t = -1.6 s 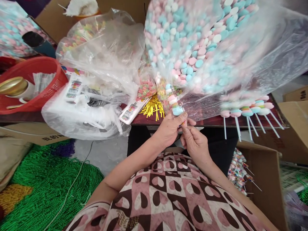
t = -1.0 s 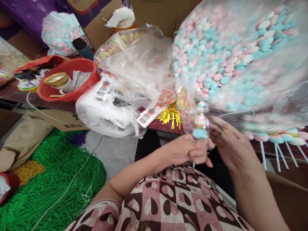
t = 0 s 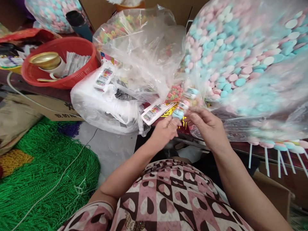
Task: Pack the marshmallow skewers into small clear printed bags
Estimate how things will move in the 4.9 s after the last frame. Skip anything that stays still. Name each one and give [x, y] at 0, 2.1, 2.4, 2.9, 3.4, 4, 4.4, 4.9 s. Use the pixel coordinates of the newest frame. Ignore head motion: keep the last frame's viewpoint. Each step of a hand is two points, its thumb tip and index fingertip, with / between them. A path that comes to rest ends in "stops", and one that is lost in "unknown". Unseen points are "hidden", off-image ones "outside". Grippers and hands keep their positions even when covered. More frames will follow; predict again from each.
pastel marshmallow skewer: [184, 105] [197, 107] [205, 110] [206, 107] [204, 105] [214, 113] [209, 119] [200, 114]
small clear printed bag: [186, 100] [200, 103] [208, 107] [208, 103] [207, 102] [216, 109] [210, 115] [201, 109]
left hand: [182, 118]/[180, 125] [194, 115]/[190, 125] [197, 121]/[194, 132] [200, 119]/[197, 130] [199, 116]/[192, 125] [216, 116]/[222, 115] [199, 109]/[204, 135] [205, 121]/[201, 131]
right hand: [188, 115]/[186, 111] [194, 122]/[193, 124] [195, 123]/[196, 124] [197, 120]/[198, 126] [197, 121]/[196, 124] [206, 124]/[206, 129] [214, 121]/[212, 126] [204, 130]/[202, 135]

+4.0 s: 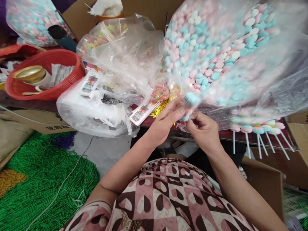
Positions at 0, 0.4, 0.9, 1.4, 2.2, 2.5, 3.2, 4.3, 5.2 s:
pastel marshmallow skewer: [189, 107] [184, 113] [178, 110] [199, 138] hidden hidden hidden hidden hidden
small clear printed bag: [190, 103] [184, 109] [178, 105] [200, 139] hidden hidden hidden hidden hidden
small clear printed bag: hidden hidden hidden hidden hidden hidden hidden [186, 113] [185, 121]
small clear printed bag: hidden hidden hidden hidden hidden hidden hidden [185, 131] [177, 137]
gold twist tie: hidden hidden [177, 127] [195, 130] hidden hidden hidden hidden hidden
left hand: [185, 109]/[192, 107] [172, 104]/[183, 128] [182, 115]/[181, 125] [194, 147]/[204, 151] [172, 117]/[175, 114] [147, 107]/[145, 106] [140, 103]/[140, 106] [177, 118]/[167, 125] [180, 119]/[174, 126]
right hand: [187, 118]/[187, 122] [190, 114]/[188, 119] [183, 124]/[183, 129] [207, 129]/[203, 133] outside unknown

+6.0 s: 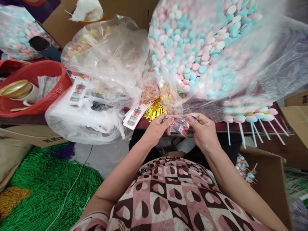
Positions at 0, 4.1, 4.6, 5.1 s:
pastel marshmallow skewer: hidden hidden [227, 142] [208, 141]
small clear printed bag: [179, 119] [193, 126] [194, 128] [189, 130]
small clear printed bag: [179, 130] [175, 143] [177, 144] [181, 146]
left hand: [176, 117]/[171, 124] [180, 116]/[173, 126] [182, 118]/[175, 127] [186, 122]/[179, 129]

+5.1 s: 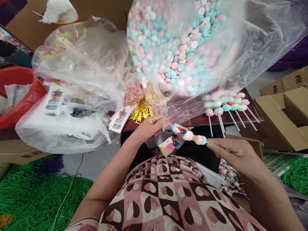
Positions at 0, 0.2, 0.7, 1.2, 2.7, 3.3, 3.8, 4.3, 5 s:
pastel marshmallow skewer: [192, 136] [191, 132] [184, 129] [180, 118] hidden hidden [153, 106] [161, 104] [162, 109]
small clear printed bag: [173, 128] [172, 122] [172, 123] [166, 106] hidden hidden [137, 83] [145, 84] [141, 88]
small clear printed bag: [167, 144] [171, 137] [168, 138] [184, 110] [148, 102] [150, 106] hidden hidden hidden
left hand: [169, 121]/[164, 128] [168, 118]/[166, 121] [166, 116]/[164, 117] [161, 113]/[163, 105] [131, 97]/[135, 86] [140, 103]/[140, 89] [138, 80]/[151, 84] [154, 95]/[157, 90] [154, 91]/[159, 93]
right hand: [210, 144]/[206, 145] [209, 141]/[206, 145] [198, 137]/[193, 136] [186, 129]/[183, 130] unknown

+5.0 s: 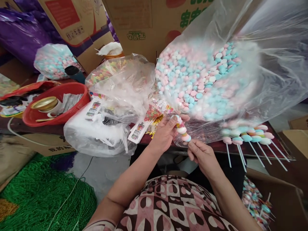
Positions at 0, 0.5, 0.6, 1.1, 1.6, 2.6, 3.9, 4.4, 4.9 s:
pastel marshmallow skewer: [182, 130] [184, 132] [180, 133] [182, 133] [186, 133] [180, 139] [180, 136] [180, 134] [183, 138]
small clear printed bag: [167, 110] [169, 114] [165, 116] [168, 117] [171, 117] [169, 123] [173, 123] [170, 120] [166, 124]
left hand: [179, 115]/[181, 116] [178, 120]/[182, 119] [175, 116]/[180, 116] [177, 115]/[185, 125] [178, 120]/[183, 115] [174, 117]/[178, 123] [175, 119]/[176, 117] [180, 125]/[182, 127] [166, 115]/[173, 118]
right hand: [188, 142]/[183, 144] [191, 143]/[185, 148] [190, 144]/[184, 147] [191, 144]/[188, 148] [191, 147]/[190, 150] [189, 150]/[187, 153] [190, 149]/[187, 152] [190, 150]/[188, 154] [198, 150]/[195, 153]

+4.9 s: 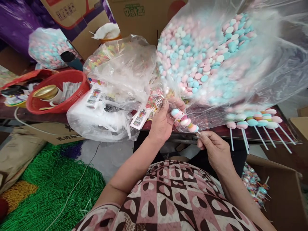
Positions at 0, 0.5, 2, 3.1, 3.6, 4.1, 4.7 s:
pastel marshmallow skewer: [185, 121] [192, 128] [202, 151] [191, 164] [190, 134] [192, 116] [210, 112]
small clear printed bag: [167, 107] [174, 112] [190, 138] [171, 146] [172, 115] [177, 96] [166, 98]
left hand: [168, 98]/[175, 100] [182, 104]/[185, 103] [213, 147]/[203, 114] [201, 154]/[196, 120] [190, 108]/[190, 112] [177, 96]/[185, 99] [169, 93]/[166, 97]
right hand: [199, 134]/[197, 136] [203, 144]/[200, 149] [210, 163]/[198, 158] [202, 173]/[192, 167] [200, 146]/[196, 150] [199, 128]/[195, 134] [206, 125]/[203, 128]

